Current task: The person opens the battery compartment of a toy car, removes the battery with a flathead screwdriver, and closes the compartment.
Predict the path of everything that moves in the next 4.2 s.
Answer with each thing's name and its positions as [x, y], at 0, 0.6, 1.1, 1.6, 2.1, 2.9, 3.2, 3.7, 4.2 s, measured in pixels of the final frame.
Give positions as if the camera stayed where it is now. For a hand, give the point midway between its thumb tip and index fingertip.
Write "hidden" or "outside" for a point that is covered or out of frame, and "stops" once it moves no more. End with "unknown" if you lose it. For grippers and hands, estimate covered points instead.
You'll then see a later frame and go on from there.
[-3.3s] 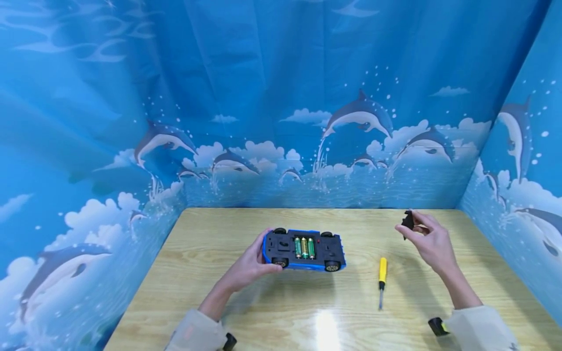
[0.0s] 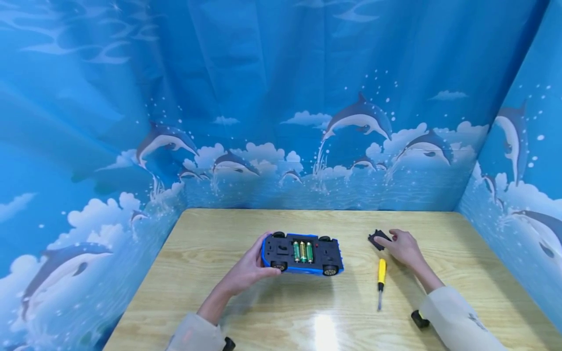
blue toy car: [302, 253] [301, 253] [301, 253] [303, 255] [304, 256] [304, 257] [305, 257] [314, 262] [318, 266]
yellow-handled screwdriver: [381, 282] [381, 282] [381, 282] [380, 282] [380, 282] [380, 275] [378, 257] [371, 236] [349, 226]
green AA battery: [296, 252] [295, 251] [295, 251] [297, 253] [298, 254] [298, 254] [299, 255] [308, 259] [312, 263]
left hand: [276, 251] [275, 251] [276, 252] [278, 252] [278, 253] [277, 253] [279, 254] [287, 259] [292, 263]
right hand: [384, 234] [386, 246] [382, 259] [379, 266] [378, 267] [377, 263] [377, 245] [370, 221] [349, 212]

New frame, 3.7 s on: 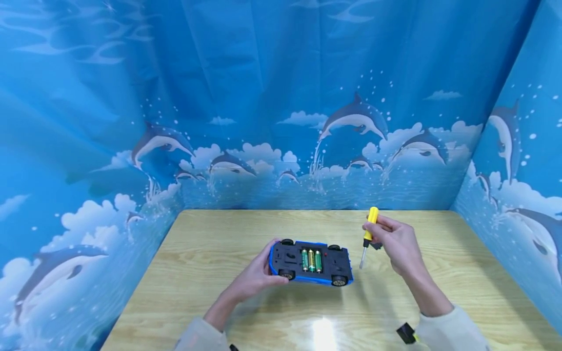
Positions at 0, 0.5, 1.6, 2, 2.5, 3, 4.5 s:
blue toy car: [311, 262] [316, 266] [319, 267] [319, 268] [319, 269] [320, 270] [312, 255]
yellow-handled screwdriver: [368, 235] [345, 226] [322, 230] [319, 229] [319, 225] [324, 228] [338, 237]
green AA battery: [305, 259] [309, 263] [313, 265] [312, 267] [312, 267] [314, 269] [305, 253]
left hand: [285, 260] [289, 263] [292, 266] [292, 267] [291, 268] [292, 270] [284, 257]
right hand: [366, 220] [345, 212] [318, 221] [315, 220] [315, 214] [322, 217] [337, 226]

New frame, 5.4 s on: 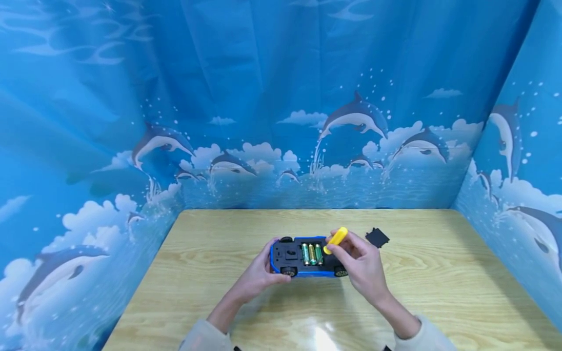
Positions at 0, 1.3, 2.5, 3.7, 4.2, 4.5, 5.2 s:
blue toy car: [312, 256] [307, 256] [312, 261] [315, 271] stops
yellow-handled screwdriver: [331, 246] [329, 263] [346, 242] [334, 231] [331, 231] [331, 234] [343, 230]
green AA battery: [306, 254] [302, 254] [305, 259] [309, 268] stops
left hand: [285, 258] [281, 257] [283, 261] [287, 268] stops
right hand: [329, 243] [324, 267] [348, 242] [331, 220] [327, 222] [325, 227] [341, 218]

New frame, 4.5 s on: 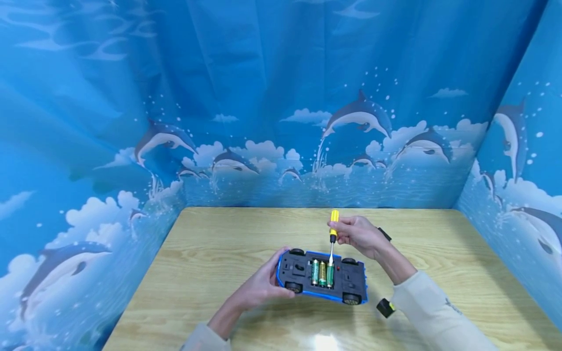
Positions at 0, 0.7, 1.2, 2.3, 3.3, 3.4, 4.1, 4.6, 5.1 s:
blue toy car: [321, 276] [320, 273] [315, 268] stops
yellow-handled screwdriver: [334, 233] [346, 229] [377, 229] [367, 257] [356, 251] [356, 251] [355, 252] [356, 252] [359, 244]
green AA battery: [315, 272] [313, 269] [308, 264] stops
right hand: [328, 226] [343, 217] [375, 219] [361, 249] [349, 246] [349, 247] [350, 246] [354, 240] [349, 230]

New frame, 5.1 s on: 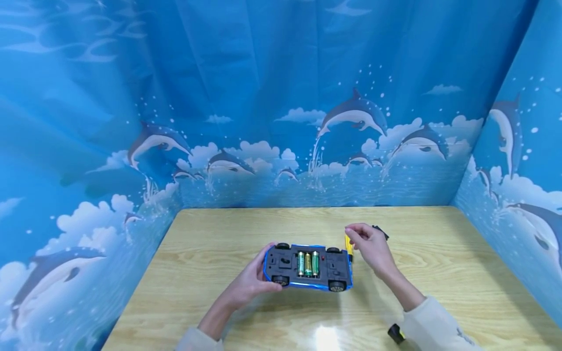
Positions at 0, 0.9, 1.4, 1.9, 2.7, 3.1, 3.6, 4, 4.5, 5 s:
blue toy car: [307, 267] [309, 267] [312, 267] [312, 267] [312, 267] [312, 268] [312, 268] [310, 265] [307, 264] [299, 259]
green AA battery: [301, 263] [303, 265] [306, 265] [307, 266] [308, 266] [308, 265] [308, 264] [307, 261] [336, 235] [379, 236]
right hand: [346, 229] [308, 253] [305, 256] [305, 258] [307, 257] [304, 259] [303, 263] [303, 264] [336, 232] [379, 229]

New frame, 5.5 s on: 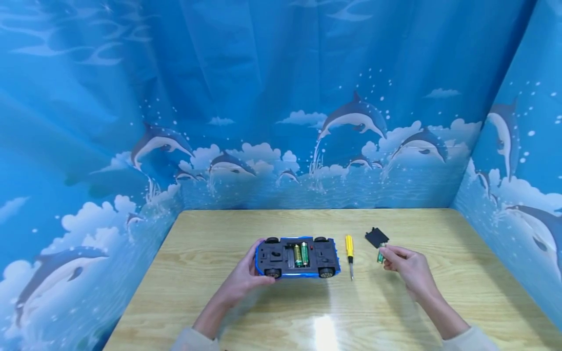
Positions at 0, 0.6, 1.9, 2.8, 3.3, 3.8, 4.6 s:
blue toy car: [298, 257] [297, 257] hidden [299, 257] [299, 259] [303, 261] [307, 264]
green AA battery: [381, 254] [373, 268] stops
right hand: [381, 247] [371, 265] [368, 270] [370, 267] [371, 249] [339, 250] [311, 266]

